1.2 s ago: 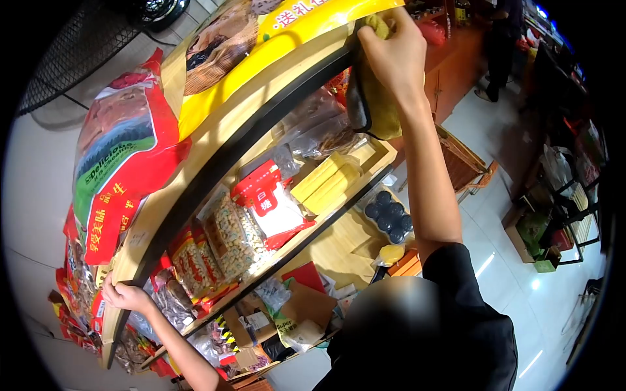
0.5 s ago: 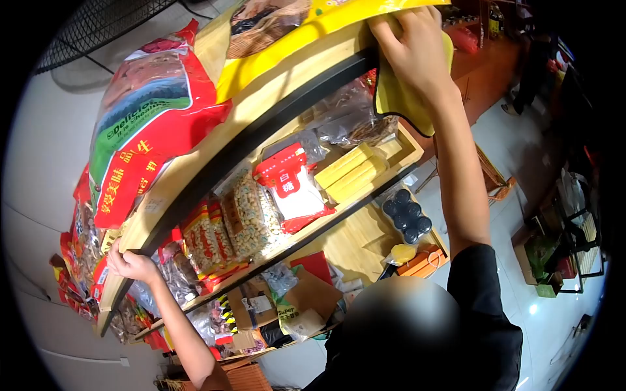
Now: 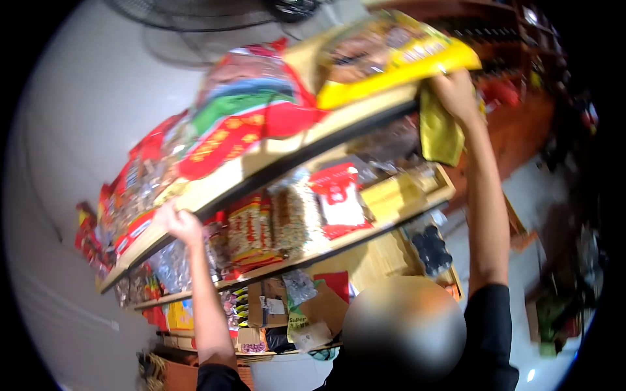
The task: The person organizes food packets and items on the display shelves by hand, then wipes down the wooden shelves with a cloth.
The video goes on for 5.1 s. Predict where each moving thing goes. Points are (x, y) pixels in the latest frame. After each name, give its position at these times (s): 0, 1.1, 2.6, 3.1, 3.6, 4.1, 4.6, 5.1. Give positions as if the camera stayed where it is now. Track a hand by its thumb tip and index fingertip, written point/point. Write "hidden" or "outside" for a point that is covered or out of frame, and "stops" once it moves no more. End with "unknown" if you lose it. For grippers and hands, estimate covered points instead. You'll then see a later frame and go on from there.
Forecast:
yellow and gray cleaning cloth: (440, 127) (447, 132) (351, 197) (389, 188) (363, 188) (281, 223) (219, 265) (344, 207)
left hand: (180, 209)/(177, 198) (180, 214)/(173, 202) (182, 215)/(174, 196) (185, 208)/(176, 193) (188, 213)/(176, 196) (187, 216)/(173, 198) (188, 222)/(170, 201) (184, 223)/(168, 203)
right hand: (429, 65)/(427, 56) (444, 69)/(446, 56) (361, 149)/(357, 133) (286, 172)/(289, 163) (377, 121)/(379, 117) (264, 164)/(269, 151) (202, 218)/(192, 209) (339, 136)/(338, 117)

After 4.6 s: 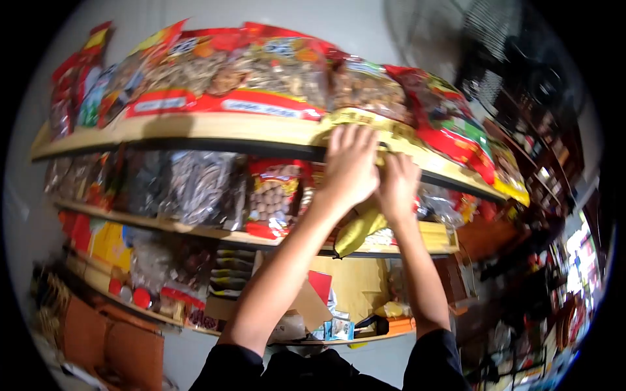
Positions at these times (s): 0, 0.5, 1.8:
yellow and gray cleaning cloth: (360, 223) (442, 227) (358, 323)
left hand: (368, 162)/(375, 130) (366, 159)/(378, 131) (356, 322)/(347, 317)
right hand: (380, 169)/(386, 156) (473, 191)/(480, 183) (373, 332)/(370, 318)

